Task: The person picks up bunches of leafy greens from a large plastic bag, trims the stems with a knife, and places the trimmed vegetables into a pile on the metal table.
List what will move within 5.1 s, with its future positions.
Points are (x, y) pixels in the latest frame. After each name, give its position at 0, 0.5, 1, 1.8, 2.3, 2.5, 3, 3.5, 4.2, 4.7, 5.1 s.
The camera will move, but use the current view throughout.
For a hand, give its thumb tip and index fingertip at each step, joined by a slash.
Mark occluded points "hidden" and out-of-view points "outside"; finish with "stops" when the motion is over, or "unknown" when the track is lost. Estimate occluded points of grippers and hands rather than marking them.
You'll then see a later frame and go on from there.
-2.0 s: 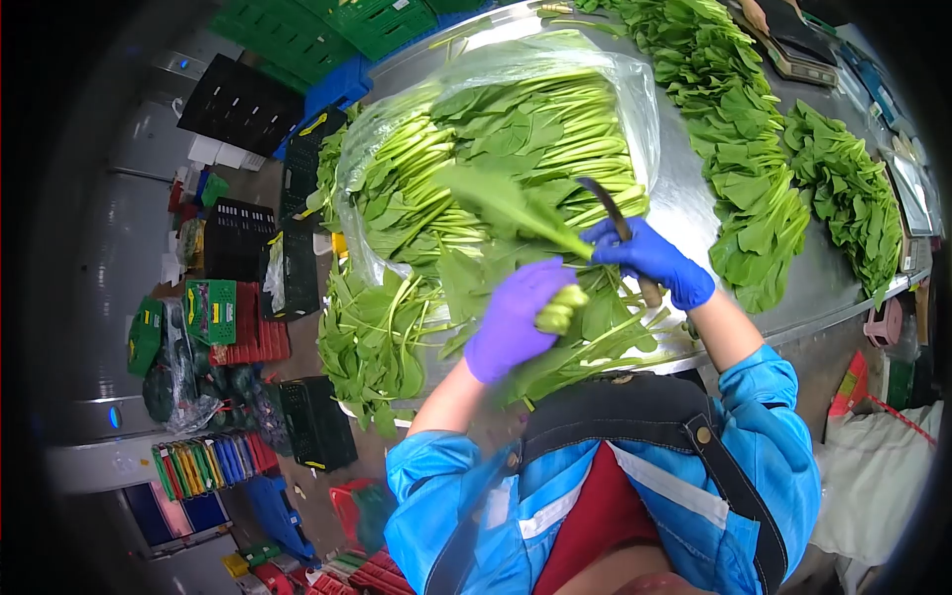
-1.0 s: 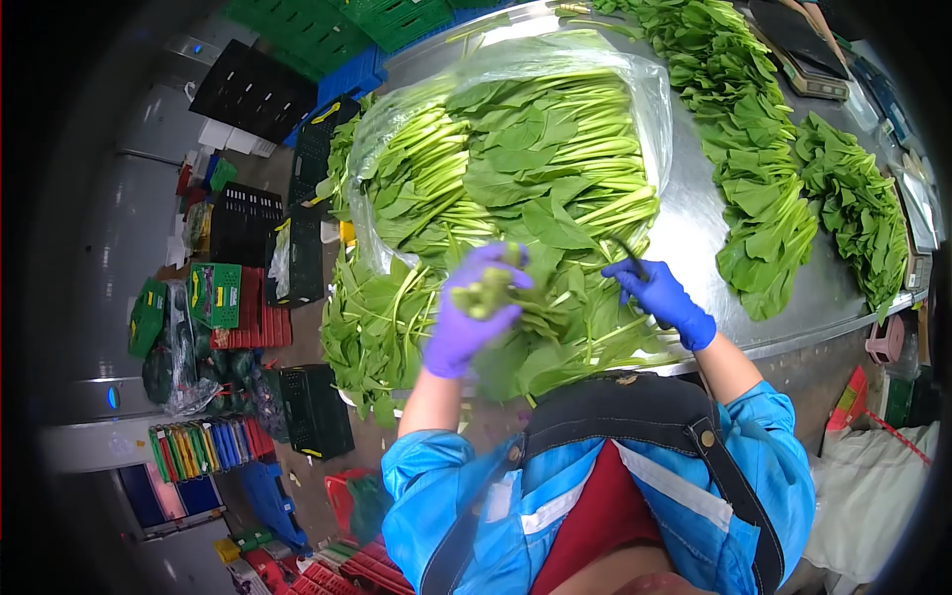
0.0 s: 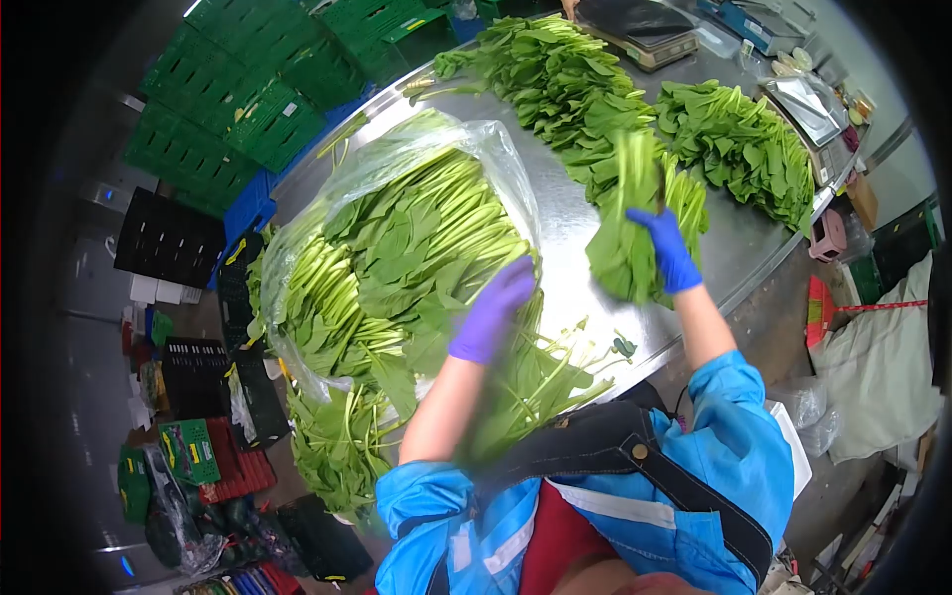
curved knife: (660, 190) (605, 232) (582, 278) (539, 357) (545, 347) (555, 334) (553, 335) (536, 345) (532, 259) (555, 302) (514, 339)
bunch of leafy greens: (631, 223) (612, 220) stops
bunch of leafy greens: hidden hidden hidden (522, 386) (507, 399) (473, 401) (489, 397) (497, 405) (437, 394) (480, 365) (493, 386)
left hand: (530, 281)/(528, 258) (552, 397)/(553, 358) (522, 377)/(524, 363) (532, 390)/(523, 363) (523, 398)/(520, 382) (485, 405)/(470, 386) (517, 386)/(510, 349) (523, 382)/(522, 367) (466, 358)/(461, 341) (503, 350)/(489, 323) (511, 364)/(506, 346)
right hand: (629, 214)/(629, 199) (590, 249)/(591, 233) (551, 326)/(535, 312) (549, 354)/(534, 343) (527, 377)/(512, 357) (530, 362)/(519, 349) (533, 365)/(524, 353) (547, 349)/(524, 326) (536, 274)/(521, 239) (527, 320)/(517, 304) (528, 337)/(497, 312)

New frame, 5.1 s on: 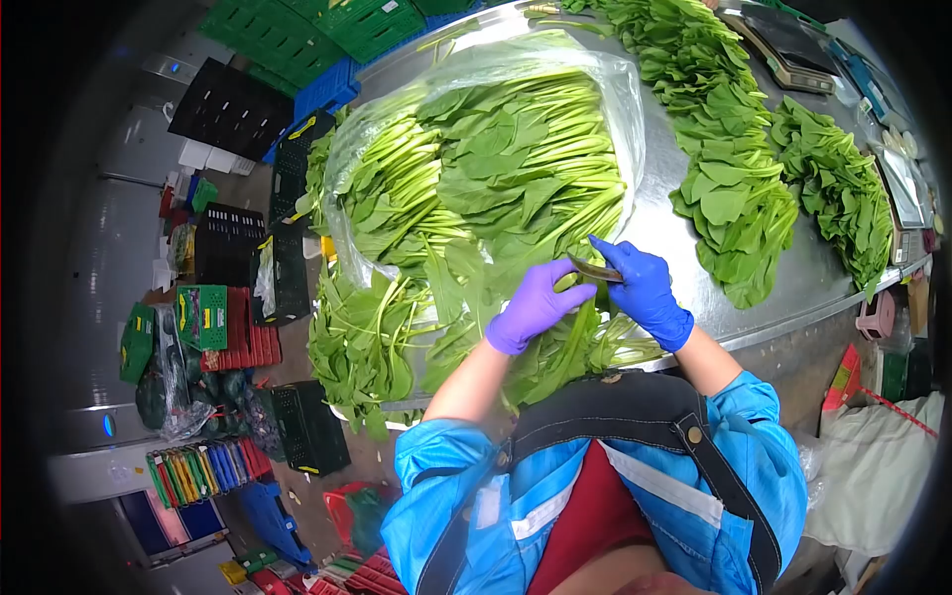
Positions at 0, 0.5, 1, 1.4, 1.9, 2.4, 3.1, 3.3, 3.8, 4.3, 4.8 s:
curved knife: (601, 272) (631, 267) (616, 234) (625, 214) (614, 278) (622, 279) (621, 209) (641, 206) (635, 221) (651, 240) (611, 287)
bunch of leafy greens: (565, 312) (558, 306) (516, 309) (493, 291) (558, 308) (542, 313) (514, 294) (505, 297) (553, 295) (560, 302) (566, 326)
left hand: (594, 295)/(590, 277) (577, 294)/(570, 267) (535, 294)/(536, 289) (512, 265)/(512, 249) (583, 308)/(575, 280) (564, 318)/(558, 293) (537, 288)/(535, 274) (529, 289)/(526, 278) (565, 293)/(562, 265) (574, 295)/(575, 287) (572, 344)/(581, 321)
right hand: (613, 275)/(594, 238) (597, 283)/(593, 248) (599, 257)/(579, 244) (614, 225)/(606, 206) (605, 280)/(600, 255) (616, 284)/(607, 268) (632, 219)/(628, 188) (639, 212)/(640, 188) (613, 243)/(619, 219) (639, 243)/(638, 218) (618, 283)/(596, 265)

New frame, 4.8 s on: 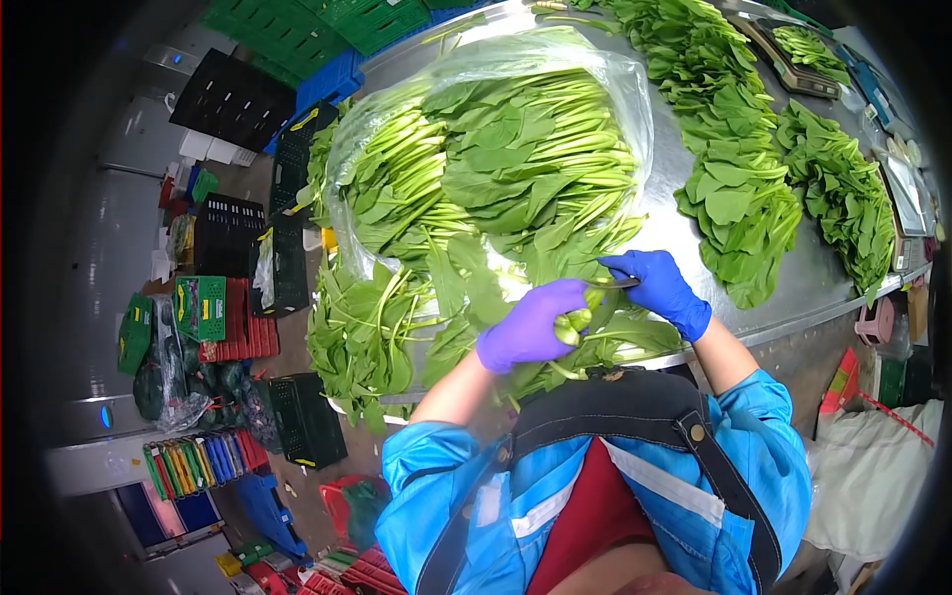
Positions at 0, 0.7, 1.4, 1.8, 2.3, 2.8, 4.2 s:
curved knife: (616, 284) (606, 295) (616, 269) (655, 245) (649, 267) (647, 263) (623, 256)
bunch of leafy greens: (571, 321) (571, 333) (563, 312) (529, 289) (587, 310) (571, 312) (576, 300)
left hand: (576, 340)/(586, 317) (571, 344)/(584, 316) (569, 306)/(563, 290) (551, 294)/(543, 260) (602, 325)/(603, 301) (582, 326)/(581, 302) (588, 308)/(591, 270)
right hand: (623, 280)/(602, 261) (618, 286)/(592, 260) (585, 293)/(579, 280) (664, 259)/(661, 242) (631, 271)/(626, 248) (616, 276)/(609, 264) (619, 253)/(606, 228)

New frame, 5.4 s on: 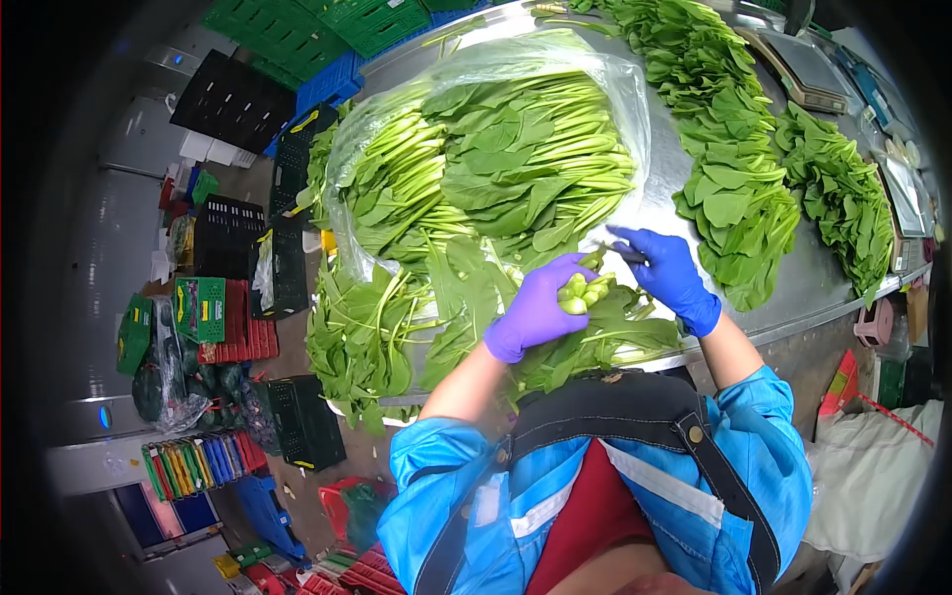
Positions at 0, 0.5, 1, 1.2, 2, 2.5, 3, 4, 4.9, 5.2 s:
curved knife: (629, 253) (637, 255) (628, 238) (622, 189) (615, 260) (629, 252) (678, 220) (623, 219) (651, 220) (656, 221)
bunch of leafy greens: (577, 303) (580, 309) (564, 298) (529, 288) (575, 302) (572, 307) (512, 293) (599, 254) (734, 216) (742, 212)
loose trimmed leaves: (580, 342) (580, 342) (580, 342) (580, 342) (580, 342) (580, 342) (580, 342) (580, 342) (583, 295) (577, 292)
left hand: (584, 313)/(592, 274) (584, 330)/(597, 289) (580, 318)/(583, 276) (539, 303)/(539, 258) (583, 324)/(594, 280) (575, 333)/(588, 293) (521, 312)/(526, 267) (586, 165)/(592, 157) (649, 302)/(652, 255) (635, 308)/(638, 268)
right hand: (623, 256)/(613, 228) (607, 277)/(594, 254) (594, 253)/(583, 250) (611, 197)/(611, 184) (618, 263)/(597, 224) (597, 272)/(589, 250) (638, 240)/(626, 225) (596, 255)/(590, 213) (772, 198)/(794, 196) (669, 231)/(663, 218)

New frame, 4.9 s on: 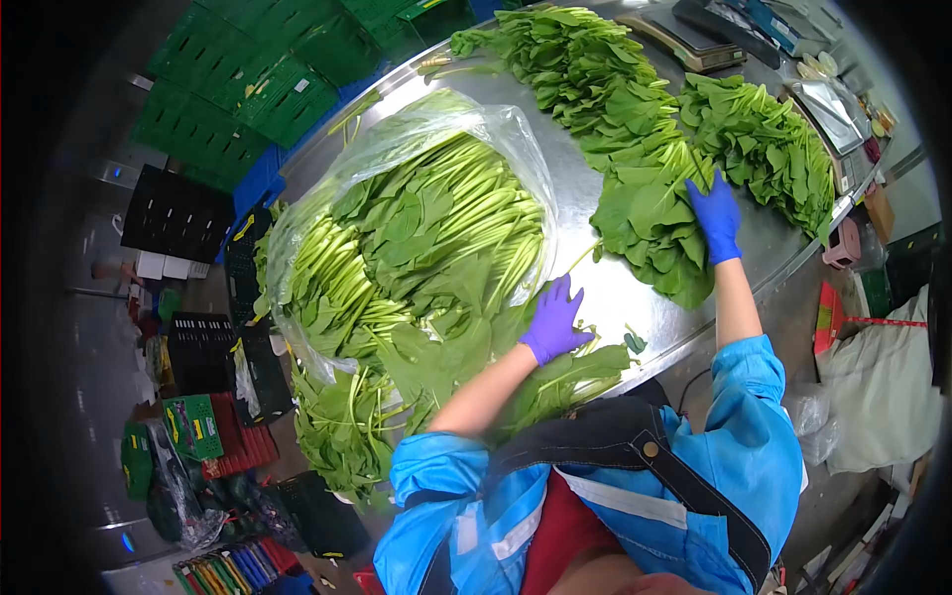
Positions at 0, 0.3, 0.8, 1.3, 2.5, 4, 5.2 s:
curved knife: (569, 258) (576, 254) (598, 268) hidden (694, 250) (540, 305) (523, 352)
loose trimmed leaves: (513, 360) (508, 356) (438, 404) (404, 418) (396, 418) (343, 434) (343, 434)
single leafy stalk: hidden hidden hidden (567, 329) (672, 268) hidden hidden
bunch of leafy greens: hidden hidden hidden hidden hidden (507, 364) (482, 383)
left hand: (591, 335)/(581, 289) (579, 344)/(571, 305) (470, 402)/(476, 388) (512, 320)/(551, 323) (452, 439)/(453, 413) (512, 338)/(501, 319) (505, 372)/(495, 353)
right hand: (687, 186)/(711, 175) (592, 259)/(582, 249) (604, 269)/(590, 235) (550, 384)/(544, 374) (655, 213)/(642, 180) (531, 315)/(519, 288) (522, 365)/(531, 353)

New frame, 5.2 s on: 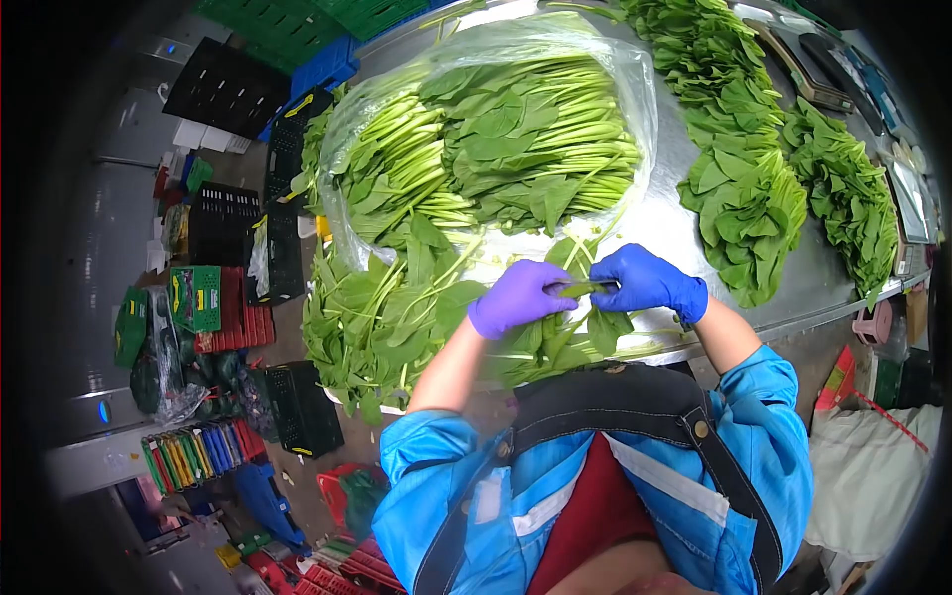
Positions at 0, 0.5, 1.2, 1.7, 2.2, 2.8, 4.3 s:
curved knife: (601, 286) (645, 270) (627, 168) (663, 198) (605, 259) (598, 267) (642, 198)
bunch of leafy greens: (547, 305) (520, 304) (520, 250) (524, 221) (546, 300) (552, 312) (530, 300)
left hand: (576, 301)/(568, 278) (546, 295)/(540, 283) (550, 217)/(554, 201) (566, 241)/(581, 215) (584, 260)/(582, 264) (578, 288)/(577, 272) (564, 279)/(565, 251)
right hand: (597, 298)/(608, 289) (638, 284)/(639, 282) (618, 171)/(623, 159) (628, 201)/(622, 189) (605, 265)/(594, 244) (604, 272)/(595, 259) (639, 206)/(638, 187)

